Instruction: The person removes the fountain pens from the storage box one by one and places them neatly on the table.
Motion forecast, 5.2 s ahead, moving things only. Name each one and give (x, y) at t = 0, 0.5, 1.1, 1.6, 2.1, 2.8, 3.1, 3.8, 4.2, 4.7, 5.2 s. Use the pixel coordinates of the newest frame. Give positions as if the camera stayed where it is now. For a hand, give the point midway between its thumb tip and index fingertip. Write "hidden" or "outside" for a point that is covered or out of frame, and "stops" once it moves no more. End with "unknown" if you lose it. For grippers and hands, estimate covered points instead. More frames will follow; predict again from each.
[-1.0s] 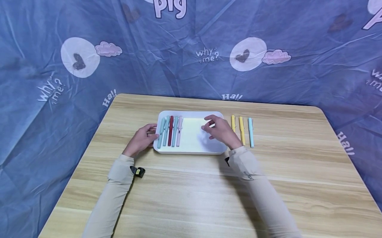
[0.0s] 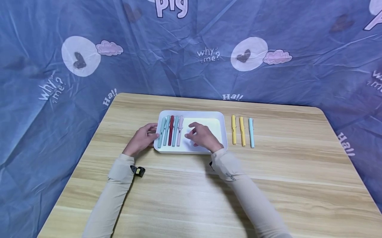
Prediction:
pale pink fountain pen: (180, 131) (180, 131) (180, 131) (181, 130) (181, 129) (181, 129) (182, 129) (186, 126) (189, 123) (195, 120) (205, 118)
right hand: (190, 131) (186, 135) (184, 135) (185, 136) (185, 134) (183, 137) (185, 136) (190, 130) (192, 128) (198, 124) (209, 120)

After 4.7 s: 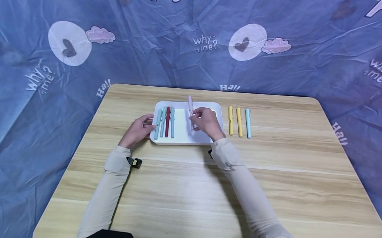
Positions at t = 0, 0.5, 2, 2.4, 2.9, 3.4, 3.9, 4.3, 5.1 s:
pale pink fountain pen: (191, 112) (202, 110) (239, 112) (248, 113) (257, 118) (259, 124) stops
right hand: (194, 116) (205, 112) (243, 115) (252, 116) (260, 121) (263, 127) stops

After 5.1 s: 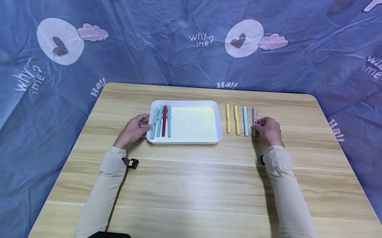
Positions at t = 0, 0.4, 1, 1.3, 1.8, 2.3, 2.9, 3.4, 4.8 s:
right hand: (259, 125) (260, 125) (264, 120) (262, 115) (251, 111) (235, 109) (216, 106) (206, 104) (176, 122)

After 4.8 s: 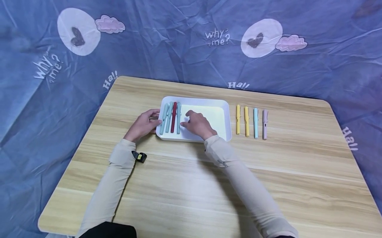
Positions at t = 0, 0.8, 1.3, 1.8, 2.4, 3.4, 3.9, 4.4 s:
gray-green fountain pen: (178, 118) (178, 118) (181, 117) (181, 117) (182, 117) (186, 113) (194, 110) (206, 109)
right hand: (187, 119) (183, 122) (185, 122) (185, 122) (185, 124) (190, 118) (199, 114) (211, 114)

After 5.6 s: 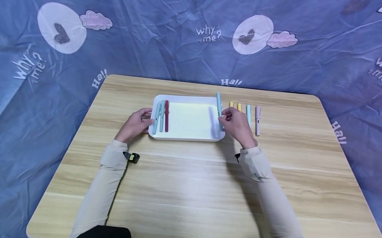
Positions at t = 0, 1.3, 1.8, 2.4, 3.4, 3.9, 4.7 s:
gray-green fountain pen: (220, 112) (235, 146) (234, 151) (233, 151) stops
right hand: (226, 116) (243, 154) (241, 159) (239, 159) (248, 143) (247, 133) (243, 121)

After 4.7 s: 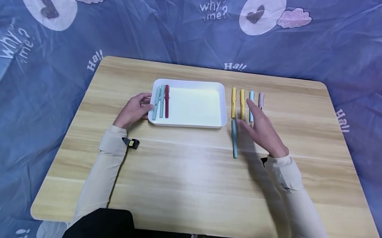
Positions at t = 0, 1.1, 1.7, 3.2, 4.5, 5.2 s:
right hand: (248, 109) (227, 95) (208, 93) (175, 99) (170, 106) (171, 105)

